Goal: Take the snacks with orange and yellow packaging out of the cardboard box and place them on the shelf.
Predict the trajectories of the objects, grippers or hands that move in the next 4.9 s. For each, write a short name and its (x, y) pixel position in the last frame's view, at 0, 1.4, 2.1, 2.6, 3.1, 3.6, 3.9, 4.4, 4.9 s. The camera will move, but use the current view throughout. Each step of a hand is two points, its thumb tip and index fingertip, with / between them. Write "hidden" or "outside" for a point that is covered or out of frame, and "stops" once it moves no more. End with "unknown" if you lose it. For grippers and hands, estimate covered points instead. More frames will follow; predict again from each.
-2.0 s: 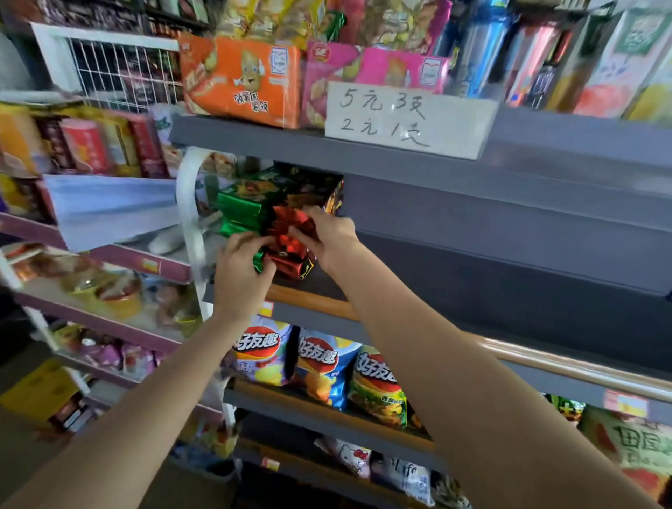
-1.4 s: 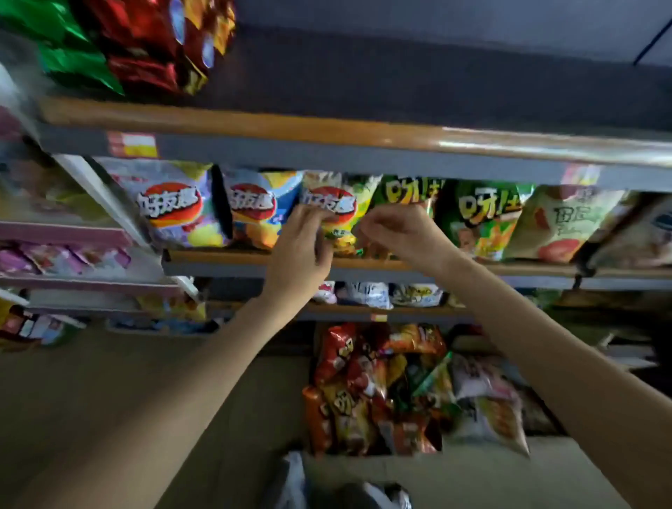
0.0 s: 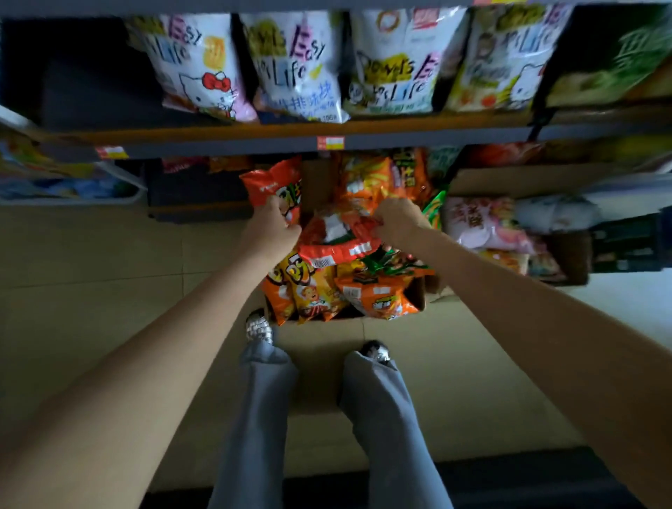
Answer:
long green cracker pack: (433, 209) (554, 233) hidden hidden hidden hidden hidden hidden hidden
red potato snack bag: (336, 239) (352, 270) hidden hidden hidden hidden hidden (341, 257) (341, 257)
left hand: (297, 220)/(287, 205) (440, 210)/(421, 171) unknown
right hand: (385, 225)/(382, 226) (535, 199)/(549, 218) unknown

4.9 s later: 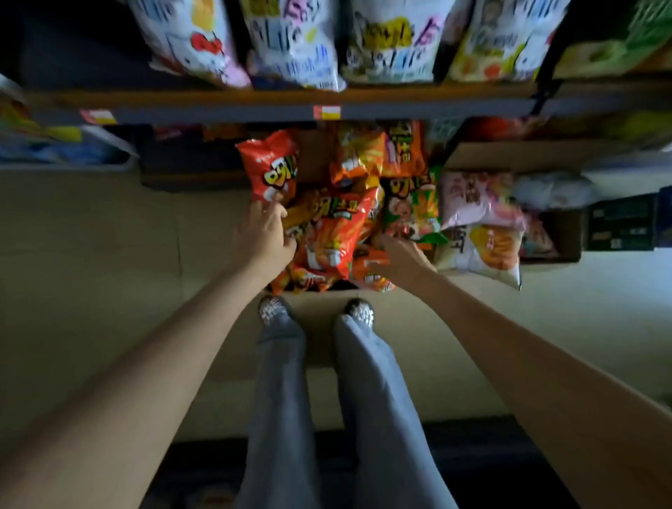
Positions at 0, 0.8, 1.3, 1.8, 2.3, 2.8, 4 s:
red potato snack bag: (338, 231) (386, 229) hidden hidden hidden hidden hidden
left hand: (288, 236)/(282, 216) (325, 192)/(322, 222) unknown
right hand: (367, 265)/(373, 248) (413, 167)/(410, 167) unknown

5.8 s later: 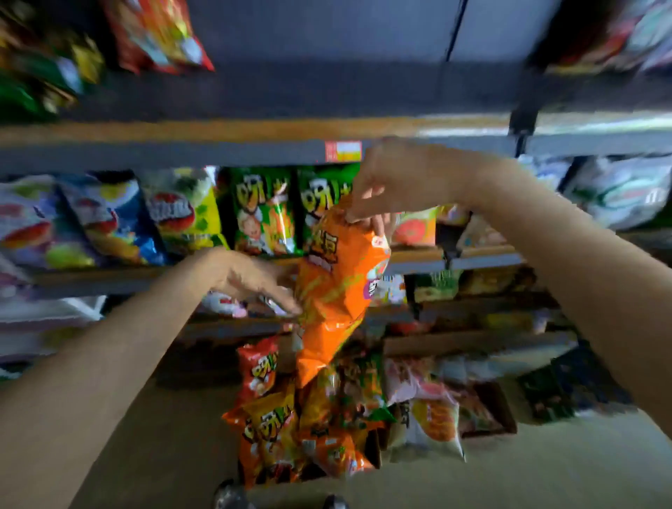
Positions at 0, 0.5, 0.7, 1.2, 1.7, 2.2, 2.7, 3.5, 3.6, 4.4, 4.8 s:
orange potato snack bag: (336, 289) (223, 41) (221, 54) (151, 30) (132, 24) hidden hidden outside stops
orange potato snack bag: (338, 453) (338, 453) (338, 453) (338, 453) (338, 453) (338, 453) (327, 444) (284, 299) (254, 259) (112, 15) (68, 38)
left hand: (300, 325)/(315, 295) (169, 153)/(214, 137) (187, 98)/(192, 104) (132, 61)/(120, 49) (97, 61)/(65, 20) (271, 319)/(270, 299) (283, 410)/(288, 398) (300, 282)/(296, 255) (275, 242)/(278, 212) outside/(104, 7) (37, 22)/(93, 69)
right hand: (346, 211)/(365, 220) outside (238, 66)/outside (142, 67)/outside (155, 75)/(188, 23) (313, 288)/(307, 282) (334, 438)/(331, 421) (263, 240)/(271, 256) (266, 164)/(271, 185) (137, 6)/(205, 35) (173, 34)/(245, 78)

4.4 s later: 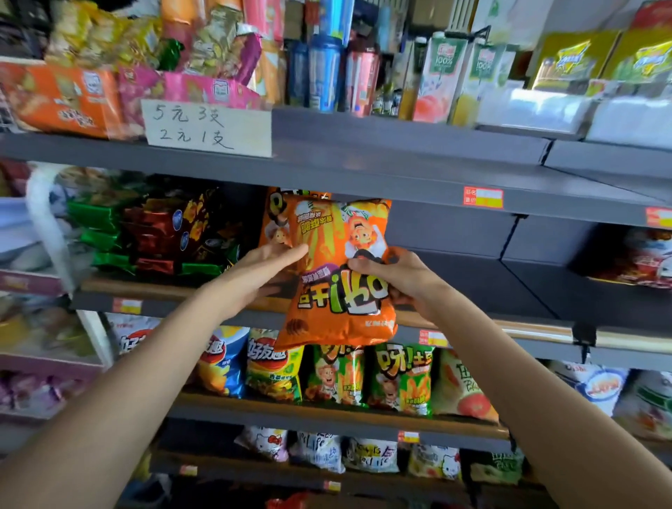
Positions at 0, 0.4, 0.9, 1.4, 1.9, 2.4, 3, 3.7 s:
orange potato snack bag: (338, 273) (293, 268) (374, 300) (349, 294) (372, 237) (365, 219) hidden hidden
left hand: (318, 244)/(310, 245) (276, 255)/(282, 269) (329, 305)/(320, 245) (353, 284)/(340, 283) (321, 250)/(320, 241) (320, 263)/(319, 257) (348, 396)/(357, 390) outside
right hand: (344, 261)/(361, 261) (363, 279)/(375, 282) (391, 311)/(393, 272) (373, 308)/(385, 318) (367, 245)/(382, 248) (363, 233)/(374, 229) (411, 369)/(402, 361) outside

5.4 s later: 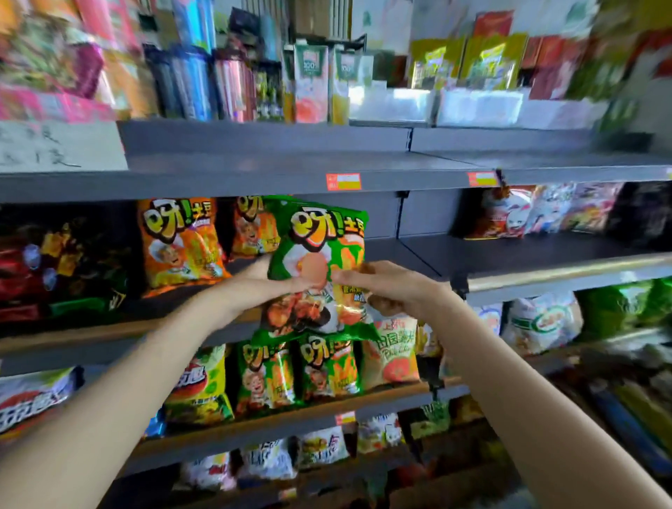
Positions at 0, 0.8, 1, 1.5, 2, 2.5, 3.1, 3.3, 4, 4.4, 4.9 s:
green potato snack bag: (315, 273) (333, 220) (332, 219) hidden hidden hidden (324, 221) stops
yellow potato snack bag: outside outside outside outside outside outside (293, 396) (272, 357) (270, 239) (262, 239) (262, 243)
left hand: (318, 283)/(306, 260) (289, 264)/(280, 253) (285, 261)/(283, 250) (284, 477)/(288, 459) outside outside (263, 433)/(282, 391) (259, 348)/(264, 360) (232, 258)/(225, 252) (210, 280)/(210, 267) (265, 435)/(269, 410)
right hand: (330, 278)/(347, 285) (334, 236)/(346, 225) (343, 235)/(358, 234) (349, 462)/(341, 463) outside outside (341, 339)/(346, 327) (335, 288)/(329, 284) (277, 250)/(294, 240) (266, 261)/(286, 245) (316, 337)/(309, 332)

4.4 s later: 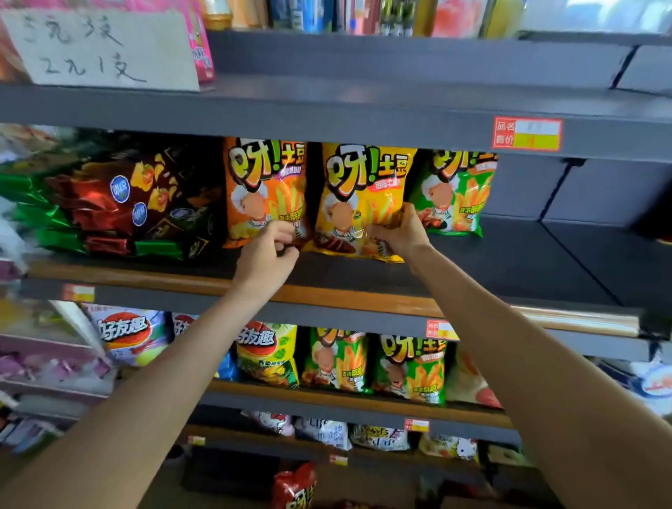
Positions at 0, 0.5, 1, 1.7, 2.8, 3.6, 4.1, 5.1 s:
yellow potato snack bag: outside outside outside outside (375, 407) (468, 212) (478, 252) hidden
left hand: (290, 246)/(294, 229) (326, 435)/(334, 408) outside outside (376, 338)/(368, 344) (387, 277)/(397, 265) (392, 389)/(398, 379) outside
right hand: (361, 230)/(389, 212) (410, 353)/(401, 341) outside outside (399, 400)/(426, 338) (463, 219)/(494, 209) (514, 325)/(507, 308) outside

